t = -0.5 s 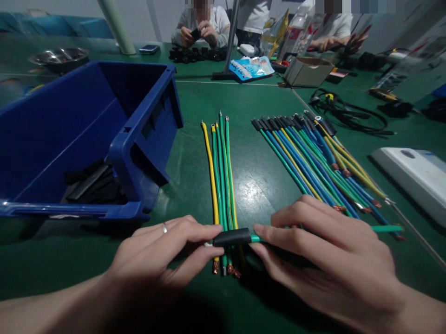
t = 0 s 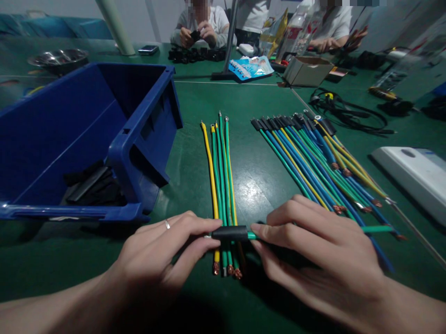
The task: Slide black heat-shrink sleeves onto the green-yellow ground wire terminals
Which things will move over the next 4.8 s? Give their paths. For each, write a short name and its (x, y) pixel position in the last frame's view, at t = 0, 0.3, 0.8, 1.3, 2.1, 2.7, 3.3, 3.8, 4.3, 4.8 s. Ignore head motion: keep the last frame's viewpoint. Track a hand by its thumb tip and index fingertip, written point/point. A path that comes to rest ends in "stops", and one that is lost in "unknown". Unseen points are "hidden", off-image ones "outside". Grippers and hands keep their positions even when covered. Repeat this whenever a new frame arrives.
green-yellow ground wire: (293, 234) (291, 230) (292, 224) (287, 217) (286, 216) (286, 219) (278, 204) (273, 160) (297, 146) (261, 184)
black heat-shrink sleeve: (230, 233) (231, 229) (226, 223) (225, 217) (226, 220) (226, 218) (203, 217) (223, 128) (290, 62) (239, 127)
left hand: (206, 233)/(221, 229) (206, 226)/(214, 212) (202, 221)/(223, 221) (201, 221)/(222, 218) (200, 227)/(220, 231) (198, 221)/(200, 246) (200, 236)/(191, 248) (217, 255)/(225, 224) (220, 261)/(236, 218) (223, 273)/(235, 216)
right hand: (260, 234)/(257, 241) (268, 231)/(258, 234) (265, 227)/(252, 228) (264, 223)/(245, 222) (262, 226)/(246, 230) (261, 224)/(255, 225) (274, 212)/(294, 224) (290, 176)/(283, 152) (294, 177)/(281, 141) (257, 203)/(252, 182)

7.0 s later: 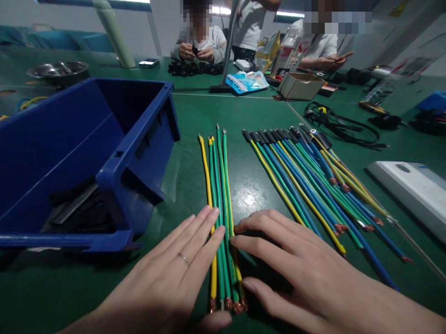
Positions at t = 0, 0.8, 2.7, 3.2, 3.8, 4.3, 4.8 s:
green-yellow ground wire: (216, 206) (216, 206) (274, 217) (263, 211) (260, 213) (269, 211) (293, 203)
right hand: (245, 277)/(231, 251) (253, 290)/(224, 268) (269, 218)/(262, 217) (252, 206)/(243, 204) (252, 212)/(237, 207) (259, 205)/(247, 198) (286, 191)/(280, 160)

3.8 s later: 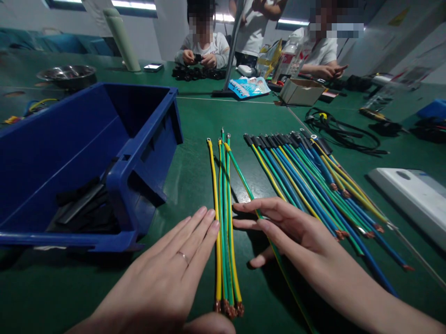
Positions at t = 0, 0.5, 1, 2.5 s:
green-yellow ground wire: (261, 217) (269, 216) (294, 208) (269, 279)
left hand: outside/(216, 228) (225, 320)/(214, 228) outside/(222, 231) (229, 309)/(228, 244)
right hand: (252, 216)/(238, 210) (260, 209)/(248, 202) (286, 196)/(281, 165) (264, 298)/(247, 278)

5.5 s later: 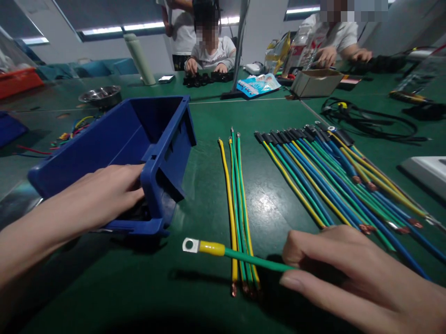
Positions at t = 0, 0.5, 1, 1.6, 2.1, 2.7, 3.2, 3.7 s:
green-yellow ground wire: (293, 270) (285, 269) (302, 238) (308, 244) (312, 252) (319, 260) (320, 263) (323, 275)
black heat-shrink sleeve: hidden hidden (229, 276) (221, 234) (219, 234) (220, 248) (221, 254) (219, 265)
right hand: (282, 287)/(302, 302) (278, 290)/(258, 273) (273, 239)/(292, 250) (287, 244)/(272, 229) (280, 253)/(294, 264) (277, 257)/(302, 281) (276, 262)/(293, 280) (279, 284)/(277, 279)

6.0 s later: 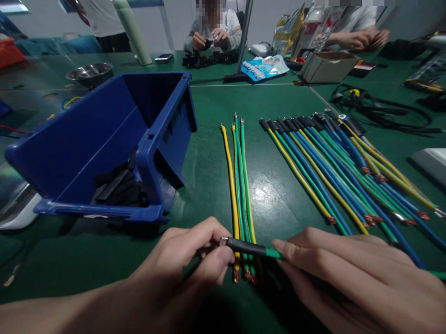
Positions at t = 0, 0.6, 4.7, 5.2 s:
green-yellow ground wire: (317, 263) (327, 277) (289, 208) (286, 185)
black heat-shrink sleeve: (247, 247) (258, 278) (269, 141) (269, 128)
left hand: (221, 265)/(229, 275) (229, 287)/(245, 285) (154, 179)/(146, 190) unknown

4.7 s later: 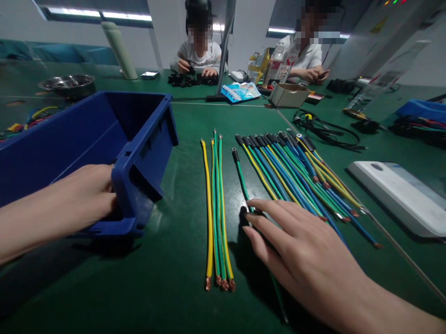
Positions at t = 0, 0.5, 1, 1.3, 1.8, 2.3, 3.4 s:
green-yellow ground wire: (252, 212) (250, 193) (251, 190) (252, 189) (257, 188) (262, 184) (262, 184)
black heat-shrink sleeve: (236, 156) (237, 145) (238, 141) stops
black heat-shrink sleeve: hidden hidden hidden (212, 253) (212, 252) (208, 251) (198, 248)
right hand: (249, 227)/(243, 223) (245, 223)/(240, 197) (247, 219)/(241, 202) (244, 229)/(238, 216) (251, 218)/(247, 206) (226, 300)/(216, 233) (208, 295)/(203, 242)

